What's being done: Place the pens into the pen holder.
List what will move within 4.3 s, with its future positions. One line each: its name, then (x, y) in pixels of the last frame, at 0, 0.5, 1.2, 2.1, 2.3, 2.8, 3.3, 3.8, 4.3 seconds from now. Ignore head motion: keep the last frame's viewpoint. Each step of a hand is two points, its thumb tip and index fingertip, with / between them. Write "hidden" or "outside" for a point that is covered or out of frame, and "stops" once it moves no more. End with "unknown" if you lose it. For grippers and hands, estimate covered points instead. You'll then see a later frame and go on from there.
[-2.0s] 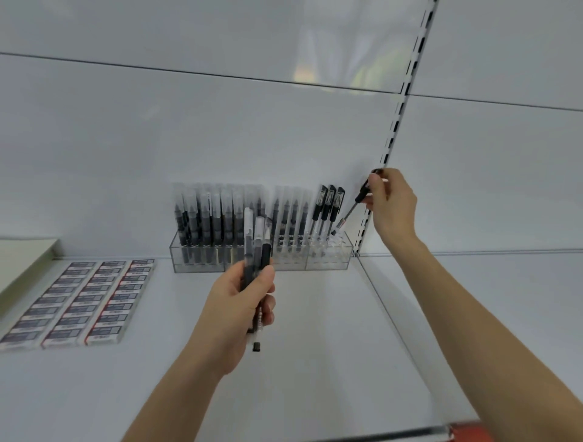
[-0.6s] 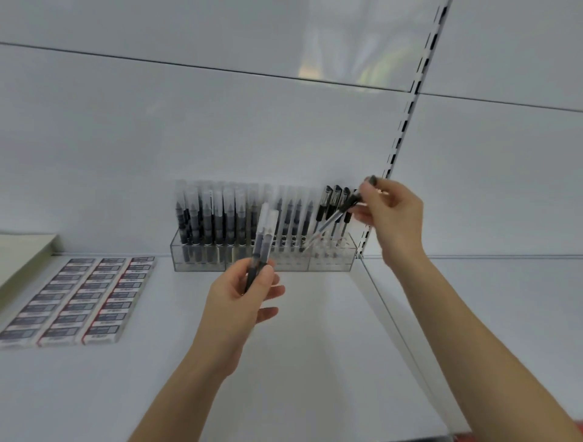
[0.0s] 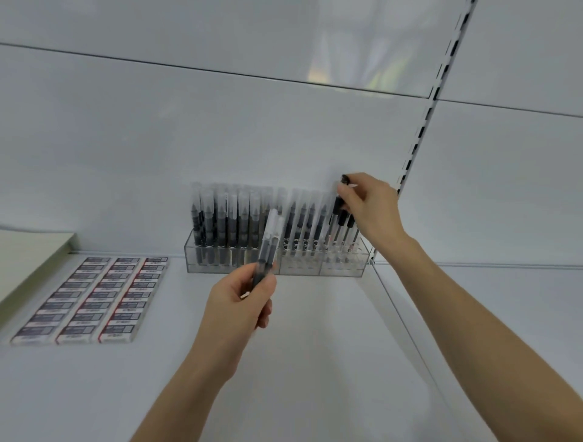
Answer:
clear-capped pen: (269, 258) (279, 266) (293, 208) hidden hidden hidden hidden hidden hidden
clear-capped pen: (263, 254) (264, 259) (229, 258) (261, 257) (289, 250) (311, 210) (304, 212) hidden hidden
left hand: (272, 275)/(275, 289) (277, 276)/(282, 269) (227, 267)/(244, 270) (253, 268)/(270, 270) (277, 275)/(291, 275) (275, 325)/(265, 300) (274, 325)/(265, 302) (273, 325)/(264, 303) (338, 365)/(328, 328)
right hand: (341, 182)/(336, 184) (314, 218)/(307, 230) (305, 179)/(305, 182) (292, 218)/(285, 229) (296, 224)/(292, 231) (323, 179)/(319, 179) (311, 180)/(308, 186) (305, 219)/(308, 215) (480, 348)/(489, 328)

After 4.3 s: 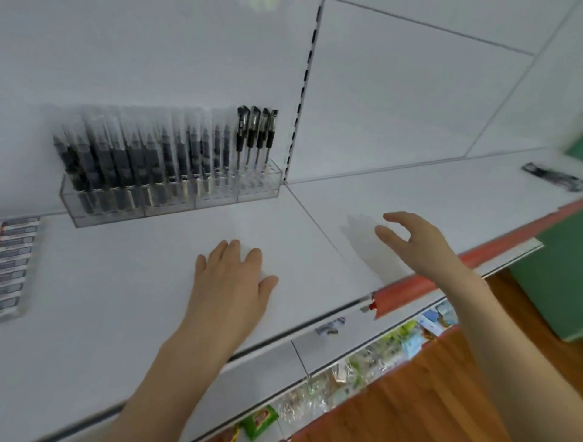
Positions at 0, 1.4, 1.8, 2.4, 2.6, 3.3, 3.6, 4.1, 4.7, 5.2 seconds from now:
clear-capped pen: hidden (578, 181) (578, 181) (578, 181) (578, 181) (578, 181) (578, 182) (577, 181) outside outside
bunch of black pens: (545, 174) (545, 174) (545, 174) (545, 174) (545, 174) (545, 174) (547, 180) (544, 176) (551, 169) outside
left hand: (274, 266)/(259, 241) outside outside outside outside (569, 176)/(552, 174) (562, 177)/(553, 176) (553, 178)/(558, 174) (565, 171)/(561, 166) outside
right hand: (376, 225)/(380, 211) outside outside outside outside outside/(571, 170) (573, 179)/(563, 178) (572, 176)/(564, 177) outside outside

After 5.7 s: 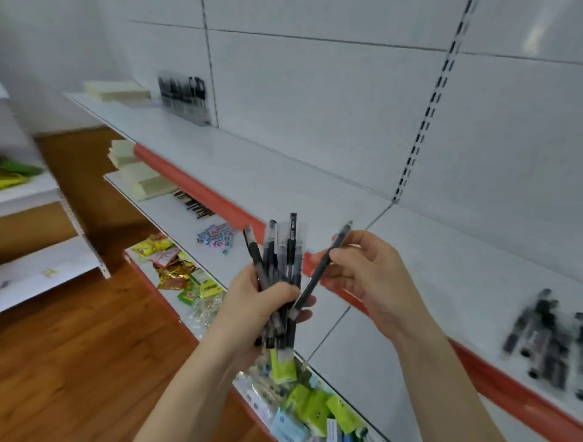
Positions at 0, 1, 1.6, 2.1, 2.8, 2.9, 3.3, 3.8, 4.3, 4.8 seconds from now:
clear-capped pen: (322, 267) (12, 147) (32, 114) (125, 92) (178, 84) (180, 86) (182, 94) hidden hidden hidden
bunch of black pens: (277, 284) outside outside (67, 111) (130, 94) (135, 94) (139, 88) (138, 95) stops
clear-capped pen: hidden hidden hidden hidden hidden hidden hidden (145, 87) (180, 83) (187, 95)
left hand: (300, 285)/(300, 273) outside outside (67, 103)/(69, 102) (132, 88)/(132, 87) (136, 87)/(137, 88) (139, 83)/(142, 83) (139, 92)/(139, 90) stops
right hand: (328, 251)/(327, 244) (9, 130)/(15, 126) (35, 100)/(39, 101) (128, 82)/(132, 83) (182, 72)/(185, 72) (182, 77)/(184, 79) (181, 87)/(187, 90) (151, 76)/(148, 79) (181, 69)/(187, 73) (187, 86)/(191, 94)

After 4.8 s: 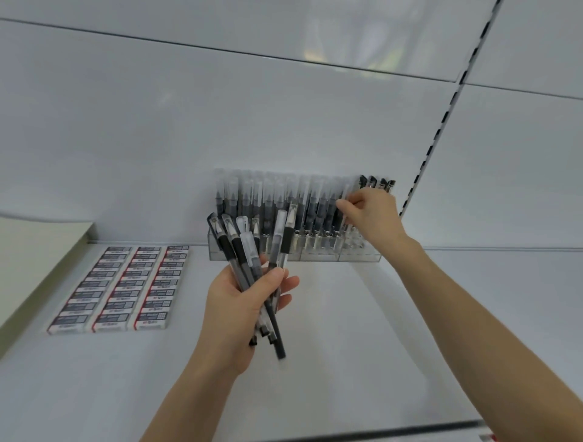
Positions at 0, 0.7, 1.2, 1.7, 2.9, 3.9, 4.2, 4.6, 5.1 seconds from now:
bunch of black pens: (258, 275) (278, 272) (282, 272) (293, 279) (251, 284) (226, 286) (231, 283) (258, 277) (282, 275)
black-grip gel pen: (282, 255) (384, 205) (362, 211) hidden hidden hidden hidden hidden hidden
clear-capped pen: (274, 255) (300, 258) (304, 258) (325, 272) hidden hidden hidden hidden hidden
clear-capped pen: (261, 287) (288, 289) (291, 288) (305, 298) (283, 278) (302, 210) (303, 215) hidden hidden
black-grip gel pen: hidden hidden hidden hidden (258, 276) (252, 283) (258, 281) (293, 276) (400, 204)
clear-capped pen: hidden hidden hidden hidden hidden (229, 266) (235, 262) (266, 260) (300, 263)
left hand: (281, 269)/(274, 258) (303, 263)/(305, 260) (307, 266)/(307, 263) (323, 275)/(322, 265) (276, 270)/(274, 262) (253, 278)/(256, 276) (260, 276)/(260, 273) (284, 268)/(287, 260) (308, 269)/(310, 268)
right hand: (339, 197)/(343, 210) (401, 187)/(399, 188) (369, 197)/(365, 202) (324, 232)/(323, 240) (288, 239)/(288, 237) (309, 175)/(316, 167) (309, 193)/(320, 179) (304, 233)/(302, 243) (420, 183)/(426, 178)

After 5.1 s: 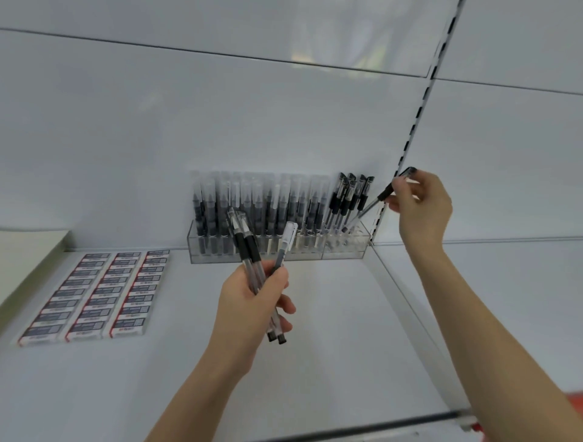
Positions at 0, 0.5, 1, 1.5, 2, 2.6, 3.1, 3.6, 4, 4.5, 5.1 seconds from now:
bunch of black pens: (259, 275) (258, 274) (266, 276) (243, 282) (244, 272) hidden hidden hidden hidden hidden hidden
black-grip gel pen: (379, 200) (360, 196) hidden hidden hidden hidden hidden hidden hidden hidden hidden
clear-capped pen: (278, 262) (284, 258) (296, 261) (316, 207) (294, 213) hidden hidden hidden hidden hidden hidden
black-grip gel pen: hidden hidden hidden hidden (253, 274) (317, 261) (379, 197) (362, 209) stops
black-grip gel pen: hidden hidden hidden hidden (237, 275) (290, 264) (297, 261) (295, 262) (325, 268) (365, 200) (341, 199)
left hand: (285, 267)/(287, 267) (281, 266)/(288, 263) (291, 270)/(298, 269) (262, 271)/(270, 274) (253, 274)/(261, 275) (307, 264)/(314, 262) (304, 259)/(312, 268) (296, 262)/(305, 266) (321, 272)/(332, 271) (299, 319)/(288, 297) (298, 319)/(287, 297)
right hand: (397, 178)/(403, 173) (363, 176)/(364, 169) (326, 212)/(322, 225) (332, 173)/(335, 173) (294, 185)/(299, 185) (329, 225)/(329, 237) (387, 176)/(390, 178) (360, 195)/(367, 194) (347, 233)/(342, 238) (381, 178)/(383, 176) (346, 177)/(345, 182)

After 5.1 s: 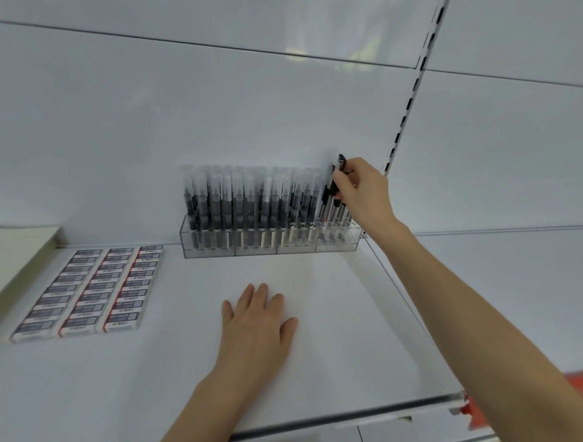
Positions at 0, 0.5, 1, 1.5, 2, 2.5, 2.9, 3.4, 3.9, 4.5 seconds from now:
black-grip gel pen: (332, 191) (326, 204) (326, 204) hidden hidden hidden hidden hidden hidden hidden
left hand: (291, 311)/(280, 290) (296, 313)/(285, 292) outside outside outside outside outside outside outside outside
right hand: (337, 169)/(337, 174) (363, 236)/(365, 225) (539, 438)/(563, 412) outside outside outside outside outside outside outside

